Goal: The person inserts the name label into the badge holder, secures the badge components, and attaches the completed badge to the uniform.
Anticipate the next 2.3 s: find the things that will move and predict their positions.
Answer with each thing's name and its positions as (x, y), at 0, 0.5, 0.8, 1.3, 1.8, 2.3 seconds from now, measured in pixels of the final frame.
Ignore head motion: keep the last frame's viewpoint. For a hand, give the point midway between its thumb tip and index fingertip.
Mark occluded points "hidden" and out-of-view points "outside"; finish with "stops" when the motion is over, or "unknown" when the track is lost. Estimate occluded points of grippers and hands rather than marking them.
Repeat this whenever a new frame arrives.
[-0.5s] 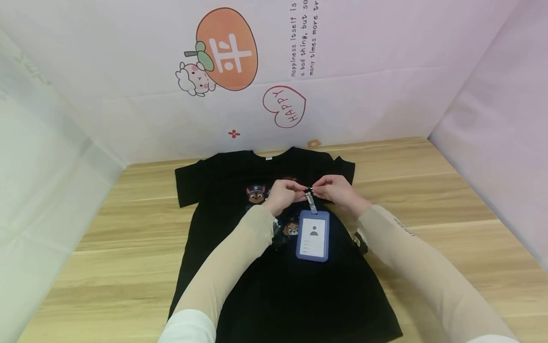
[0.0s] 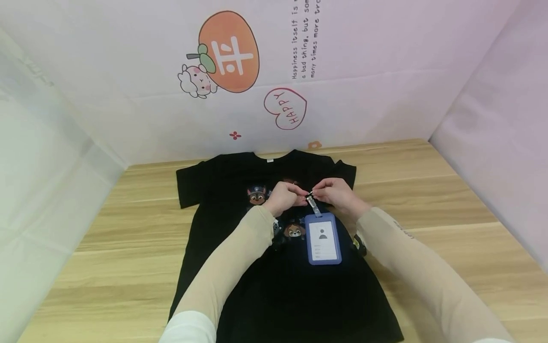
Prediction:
left hand: (311, 197) (311, 198) (315, 195) (314, 194) (291, 194) unknown
right hand: (319, 191) (320, 192) (322, 191) (322, 195) (330, 193) unknown

